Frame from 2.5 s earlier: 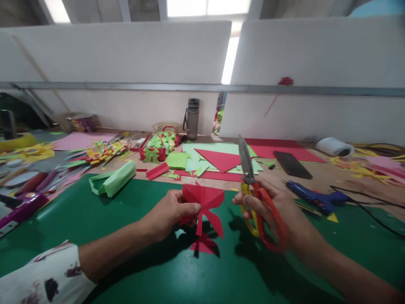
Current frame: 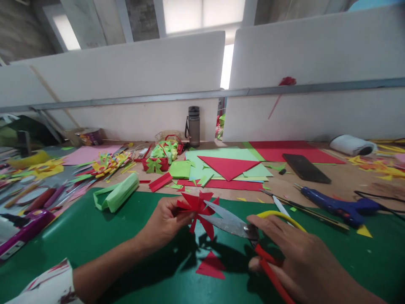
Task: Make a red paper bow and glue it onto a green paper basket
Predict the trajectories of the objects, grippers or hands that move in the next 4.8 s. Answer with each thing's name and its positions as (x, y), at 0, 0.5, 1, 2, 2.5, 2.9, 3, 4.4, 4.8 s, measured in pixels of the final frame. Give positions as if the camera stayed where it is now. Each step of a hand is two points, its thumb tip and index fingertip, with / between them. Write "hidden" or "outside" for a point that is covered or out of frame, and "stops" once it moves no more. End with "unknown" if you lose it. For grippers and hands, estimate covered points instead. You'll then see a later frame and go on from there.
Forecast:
scissors with red and yellow handles: (252, 233) (252, 235) (250, 236) (250, 239) (253, 240) (252, 240) (252, 240) (250, 243) (250, 243)
red paper bow cutout: (197, 212) (199, 213) (197, 213) (197, 211) (200, 216) (201, 217) (201, 216) (199, 223) (198, 223)
right hand: (255, 251)/(247, 221) (258, 255)/(248, 224) (256, 254)/(246, 225) (256, 254)/(247, 225) (261, 252)/(249, 226) (260, 253)/(248, 226) (259, 252)/(248, 227) (256, 255)/(246, 232) (255, 259)/(245, 234)

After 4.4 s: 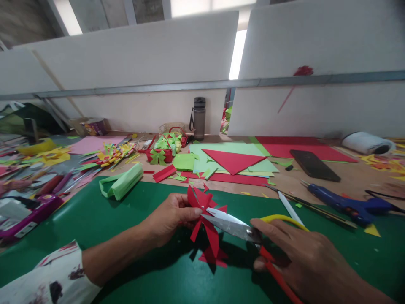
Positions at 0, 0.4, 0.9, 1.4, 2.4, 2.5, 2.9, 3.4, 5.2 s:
red paper bow cutout: (204, 215) (203, 214) (204, 213) (203, 212) (203, 212) (203, 212) (202, 212) (201, 211) (195, 203)
left hand: (208, 214)/(208, 214) (209, 214)/(208, 214) (209, 214)/(207, 215) (208, 211)/(206, 213) (207, 212)/(205, 215) (207, 212)/(205, 215) (206, 212)/(203, 216) (206, 211)/(202, 214) (194, 201)/(196, 203)

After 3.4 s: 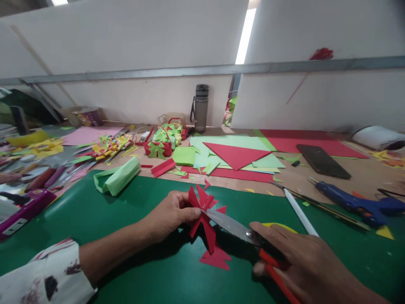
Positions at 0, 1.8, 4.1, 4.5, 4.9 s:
scissors with red and yellow handles: (253, 237) hidden (249, 258) (253, 214) (251, 205)
red paper bow cutout: (203, 212) (196, 202) (183, 181) (178, 174) (178, 180)
left hand: (209, 213)/(203, 215) (195, 200)/(197, 202) (187, 181)/(187, 181) (182, 175)/(179, 174) (181, 180)/(180, 179)

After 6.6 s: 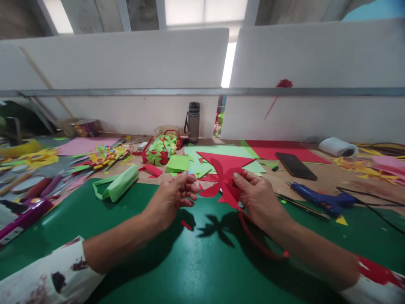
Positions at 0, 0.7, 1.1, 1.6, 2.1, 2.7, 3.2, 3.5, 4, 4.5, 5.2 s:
red paper bow cutout: (224, 184) (213, 196) (212, 202) (212, 212) (211, 216) (211, 216) (212, 217) (211, 214) (214, 214) (215, 218) (213, 220)
left hand: (192, 171)/(196, 181) (205, 191)/(206, 195) (204, 190)/(203, 194) (208, 196)/(202, 202) (211, 202)/(203, 208) (211, 204)/(203, 210) (212, 206)/(204, 212) (207, 194)/(210, 199) (217, 211)/(215, 213) (218, 217)/(216, 223) (214, 205)/(215, 220)
right hand: (228, 173)/(231, 176) (220, 189)/(220, 191) (229, 181)/(226, 187) (224, 193)/(221, 192) (220, 205)/(219, 205) (219, 209)/(217, 206) (217, 209)/(217, 212) (220, 200)/(218, 205) (217, 200)/(216, 205) (217, 199)/(219, 208) (216, 199)/(220, 208)

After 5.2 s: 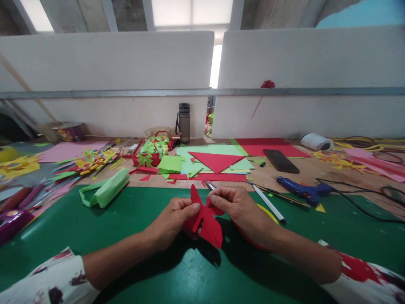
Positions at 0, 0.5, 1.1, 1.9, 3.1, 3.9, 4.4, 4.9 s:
red paper bow cutout: (204, 218) (206, 216) (206, 217) (206, 216) (199, 211) (212, 242) (211, 242) (210, 240)
left hand: (204, 203)/(207, 218) (206, 206)/(207, 215) (208, 212)/(206, 214) (207, 210)/(205, 214) (201, 198)/(203, 202) (185, 242)/(192, 222) (185, 221)/(191, 214) (194, 235)/(201, 234)
right hand: (206, 197)/(210, 206) (207, 199)/(210, 205) (209, 196)/(212, 208) (208, 202)/(206, 210) (210, 202)/(210, 207) (221, 232)/(222, 240) (219, 230)/(217, 238) (231, 225)/(226, 224)

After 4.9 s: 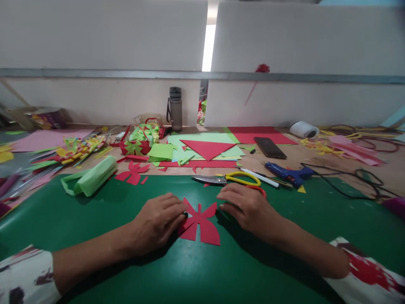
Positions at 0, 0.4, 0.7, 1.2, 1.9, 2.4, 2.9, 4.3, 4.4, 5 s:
blue hot glue gun: (287, 174) (287, 174) (287, 174) (287, 174) (287, 174) (287, 174) (288, 172) (237, 176) (241, 186) (243, 216)
left hand: (183, 217)/(190, 216) (182, 239)/(185, 238) (176, 226)/(181, 225) (188, 229)/(199, 223) (197, 241)/(219, 221) (247, 199)/(256, 193) unknown
right hand: (219, 206)/(215, 206) (210, 260)/(211, 253) (220, 237)/(215, 235) (223, 226)/(218, 234) (227, 227)/(230, 229) (301, 179)/(302, 171) (296, 176)/(295, 169) (232, 194)/(225, 188) (237, 204)/(229, 198) (243, 233)/(232, 220)

